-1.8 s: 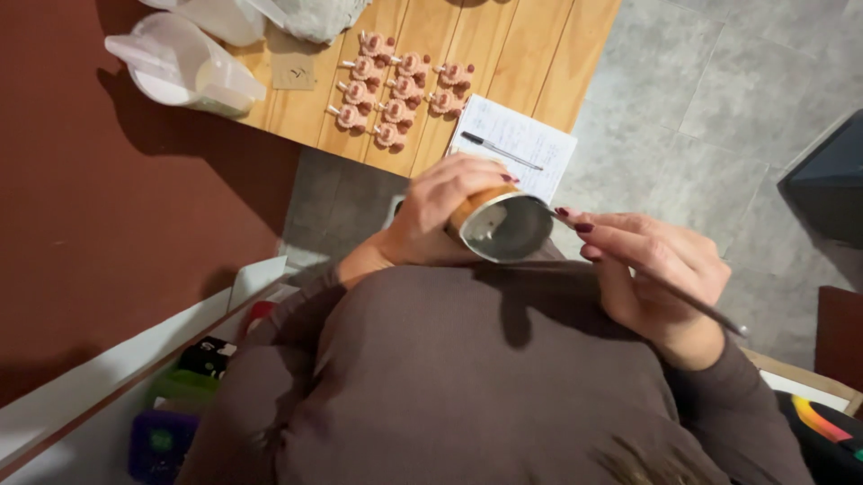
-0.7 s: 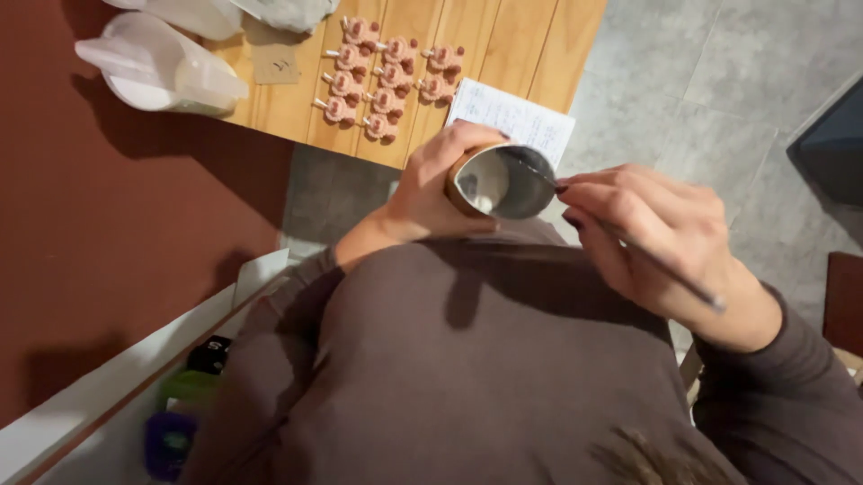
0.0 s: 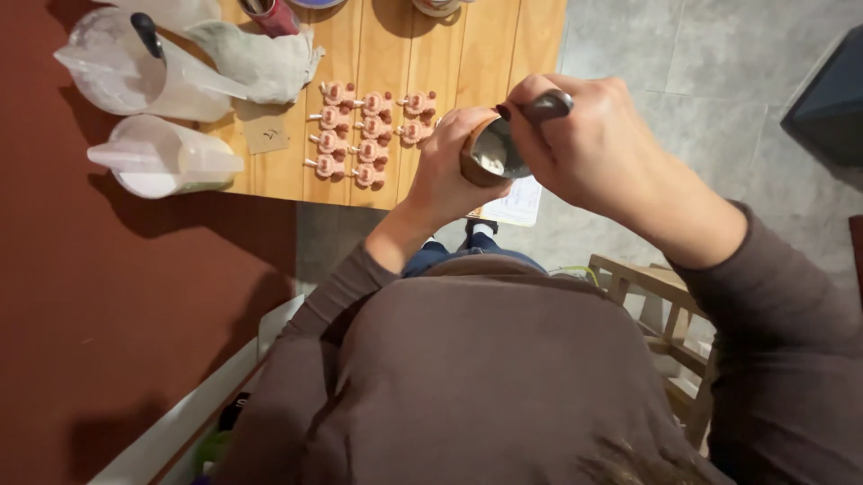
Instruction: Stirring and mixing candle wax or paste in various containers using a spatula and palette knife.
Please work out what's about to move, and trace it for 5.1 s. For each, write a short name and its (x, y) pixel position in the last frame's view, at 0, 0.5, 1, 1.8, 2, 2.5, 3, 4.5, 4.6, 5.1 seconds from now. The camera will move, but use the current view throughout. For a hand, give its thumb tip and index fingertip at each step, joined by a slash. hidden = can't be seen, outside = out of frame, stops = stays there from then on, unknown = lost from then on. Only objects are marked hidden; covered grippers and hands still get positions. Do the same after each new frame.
gold tin can: (494, 152) (513, 110) (511, 98) (518, 95) (519, 92) stops
metal table knife: (537, 109) (564, 91) (538, 93) (539, 41) (544, 38) (515, 44) (536, 42) (525, 39) (540, 37) (566, 23)
left hand: (511, 177)/(495, 116) (523, 138)/(510, 81) (533, 115)/(509, 71) (540, 105)/(512, 65) stops
right hand: (516, 118)/(524, 114) (548, 93)/(538, 87) (531, 99)/(521, 90) (528, 48)/(527, 49) (535, 39)/(529, 40) (513, 49)/(522, 48) (528, 46)/(524, 47) (509, 60)/(519, 59) (519, 46)/(525, 55) (551, 21)/(543, 39)

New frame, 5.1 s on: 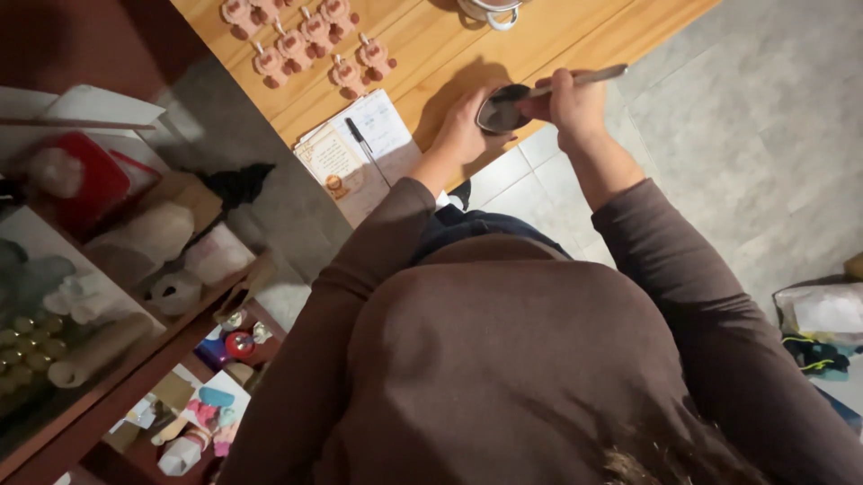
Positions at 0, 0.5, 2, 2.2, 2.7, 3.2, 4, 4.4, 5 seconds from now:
gold tin can: (503, 109) (509, 112) (509, 108) (509, 106) (510, 107) (512, 118) (504, 97) (507, 85) (483, 78)
metal table knife: (566, 82) (568, 132) (568, 105) (560, 123) (557, 134) (549, 138) (555, 143) (616, 138) (557, 157)
left hand: (516, 134)/(507, 81) (517, 135)/(511, 80) (520, 130)/(508, 75) (518, 131)/(506, 75) (519, 133)/(509, 76) (520, 131)/(512, 82) (504, 110)/(505, 59) (504, 98)/(501, 44) (503, 101)/(471, 48)
right hand: (557, 71)/(542, 81) (541, 130)/(543, 120) (547, 96)/(537, 102) (554, 105)/(548, 104) (539, 125)/(536, 114) (540, 128)/(537, 121) (572, 178)/(568, 162) (631, 124)/(617, 122) (567, 175)/(560, 155)

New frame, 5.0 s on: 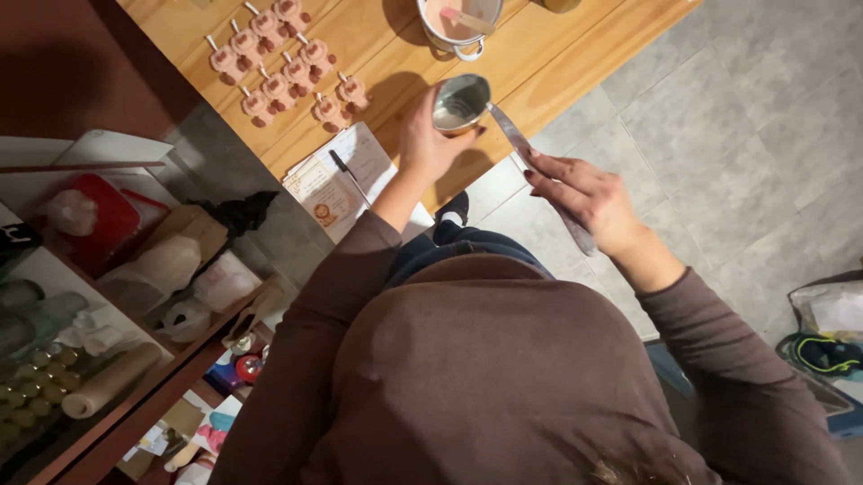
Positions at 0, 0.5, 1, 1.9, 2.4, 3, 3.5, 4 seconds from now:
gold tin can: (460, 106) (528, 309) (469, 361) (507, 75) outside outside outside outside
metal table knife: (539, 175) (493, 55) (470, 58) stops
left hand: (481, 127)/(447, 80) (528, 292)/(515, 218) (514, 353)/(460, 287) (525, 86)/outside (425, 72)/(407, 39) (402, 126)/(391, 95) (396, 129)/(388, 106) (399, 129)/(391, 103)
right hand: (543, 193)/(533, 175) (486, 72)/(487, 64) (482, 100)/(455, 61) (477, 97)/outside outside outside outside outside

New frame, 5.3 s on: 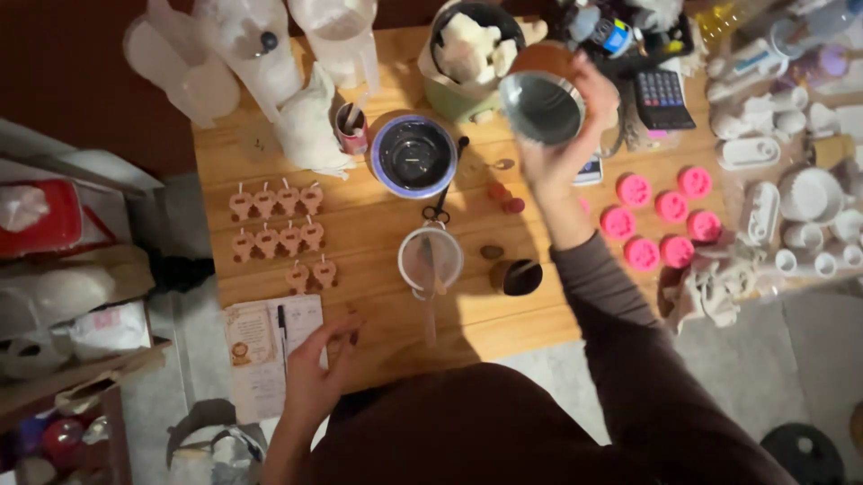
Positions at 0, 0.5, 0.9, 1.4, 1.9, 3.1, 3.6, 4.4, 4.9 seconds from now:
gold tin can: (543, 97) (426, 265) (400, 288) (398, 269) (392, 302) (407, 279) (428, 260) (515, 14) (538, 47)
metal table knife: (429, 290) (452, 272) (470, 257) (585, 344) (442, 351) (475, 362) (473, 333) (649, 261) (632, 257)
left hand: (349, 340)/(352, 318) (460, 295)/(404, 227) (424, 311)/(384, 247) (429, 287)/(376, 235) (432, 324)/(381, 265) (426, 279)/(389, 262) (418, 250)/(424, 224) (509, 27)/outside (542, 39)/(560, 35)
right hand: (509, 105)/(581, 79) (445, 287)/(469, 251) (465, 290)/(462, 269) (610, 394)/(593, 369) (437, 408)/(439, 394) (472, 413)/(469, 394) (486, 378)/(475, 354) (715, 288)/(702, 272) (694, 272)/(680, 259)

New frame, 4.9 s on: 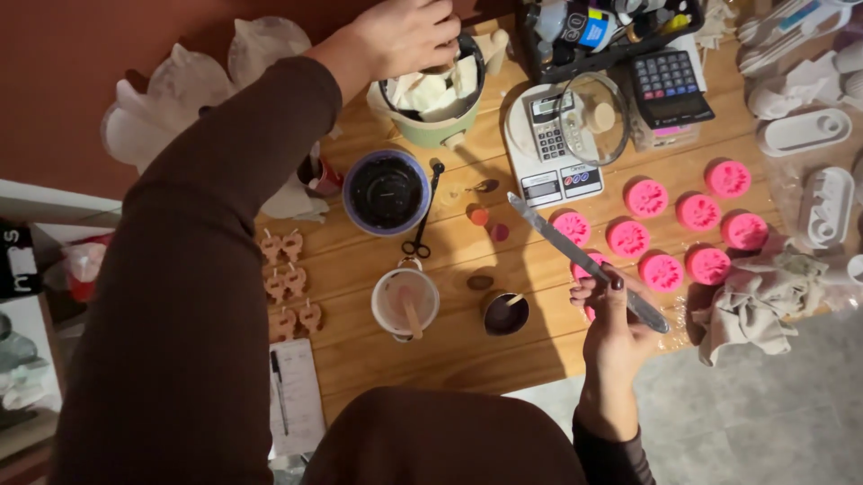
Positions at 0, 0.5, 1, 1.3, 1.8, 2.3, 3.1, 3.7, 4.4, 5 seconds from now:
gold tin can: (434, 59) (390, 198) (349, 330) (361, 333) (358, 332) (360, 326) (336, 252) (324, 267) stops
metal table knife: (588, 263) (561, 271) (453, 306) (461, 305) (450, 265) (447, 313) (433, 257) (406, 318) (369, 409) (376, 448)
white enamel mug: (406, 302) (406, 302) (406, 302) (406, 302) (406, 302) (406, 302) (406, 302) (369, 350) (365, 360) (371, 414)
pink-tipped wooden stick: (410, 311) (410, 311) (410, 311) (410, 311) (398, 279) (370, 339) (326, 273) (282, 299) stops
right hand: (618, 284)/(607, 269) (630, 317)/(596, 287) (485, 330)/(478, 319) (480, 345)/(476, 327) (431, 293)/(437, 304) (422, 351)/(420, 358) (428, 292)/(430, 289) (408, 368)/(405, 357) (416, 442)/(387, 419) (427, 477)/(393, 452)

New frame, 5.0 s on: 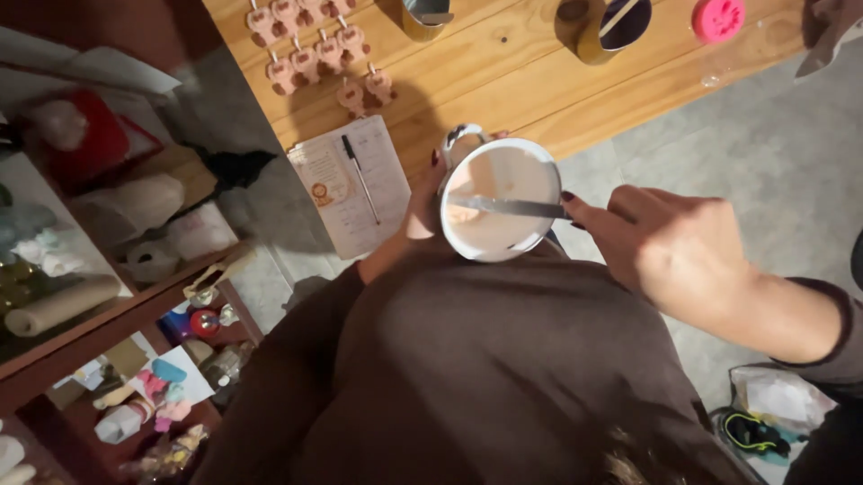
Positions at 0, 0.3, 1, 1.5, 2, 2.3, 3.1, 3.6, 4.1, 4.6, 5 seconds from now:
metal table knife: (546, 210) (586, 216) (574, 211) (559, 211) (547, 211) (547, 205) (550, 230) (535, 218) (538, 224) (540, 223) (552, 233)
left hand: (438, 154)/(502, 143) (441, 173)/(490, 153) (455, 179)/(480, 168) (437, 167)/(462, 170) (438, 175)/(461, 173) (436, 176)/(454, 168) (435, 189)/(450, 186) (431, 182)/(449, 187) (440, 180)/(457, 187) (443, 183)/(459, 180) (450, 183)/(466, 173)
right hand: (616, 226)/(575, 207) (656, 240)/(619, 213) (621, 227)/(606, 211) (650, 245)/(595, 218) (623, 262)/(557, 212) (632, 262)/(568, 211) (632, 281)/(569, 228) (622, 272)/(559, 226) (622, 273)/(563, 230) (632, 276)/(569, 241) (644, 287)/(575, 246)

